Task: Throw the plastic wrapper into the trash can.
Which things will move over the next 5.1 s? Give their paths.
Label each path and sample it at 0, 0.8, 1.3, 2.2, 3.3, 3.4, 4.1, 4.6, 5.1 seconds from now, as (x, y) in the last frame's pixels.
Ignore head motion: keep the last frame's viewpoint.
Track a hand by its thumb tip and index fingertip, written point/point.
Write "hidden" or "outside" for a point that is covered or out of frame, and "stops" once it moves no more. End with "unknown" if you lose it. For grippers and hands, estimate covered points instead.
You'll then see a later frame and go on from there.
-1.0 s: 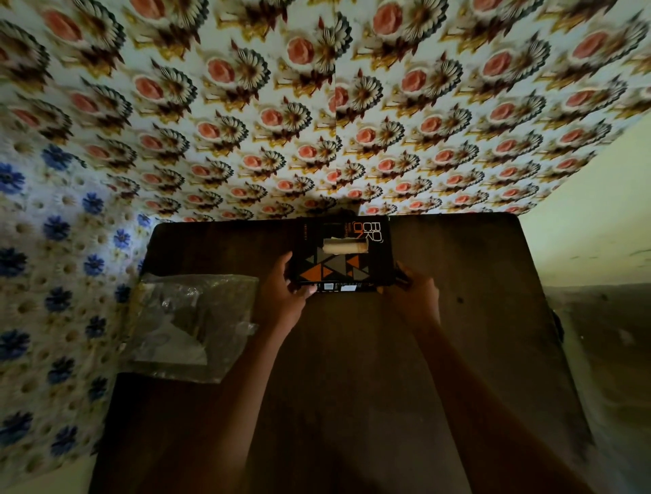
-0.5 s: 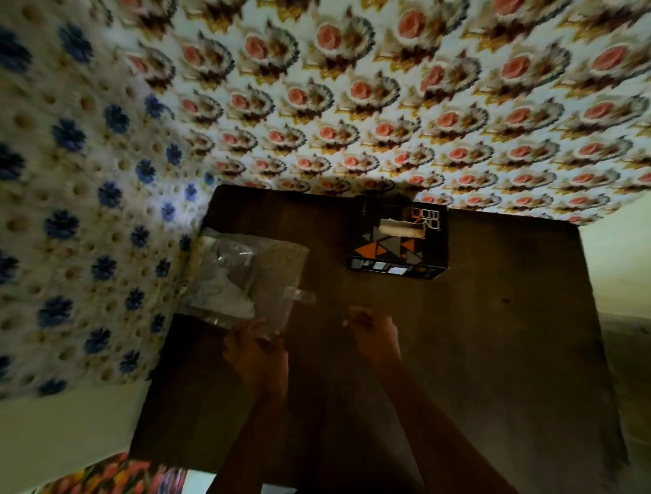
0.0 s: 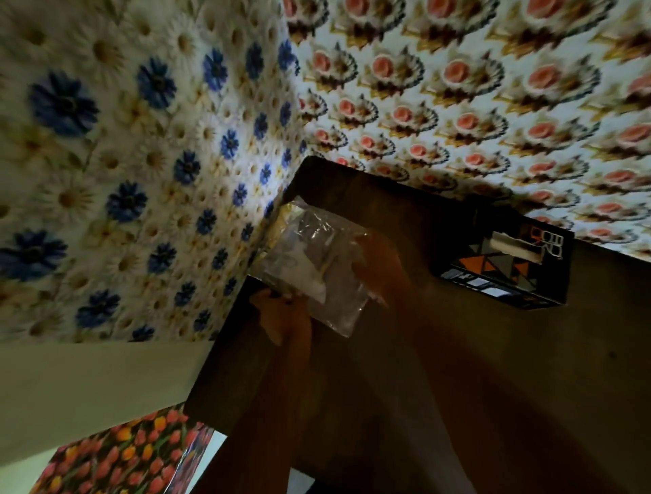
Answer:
clear plastic wrapper: (313, 264) (325, 284) (337, 287) (451, 356) outside outside outside outside (617, 402)
left hand: (297, 294)/(272, 293) (294, 296)/(275, 266) (311, 273)/(295, 268) (460, 358)/(457, 330) outside outside outside outside (608, 406)/(598, 397)
right hand: (353, 262)/(353, 238) (361, 275)/(365, 254) (377, 274)/(384, 260) (465, 336)/(472, 325) outside outside outside outside (626, 408)/(617, 403)

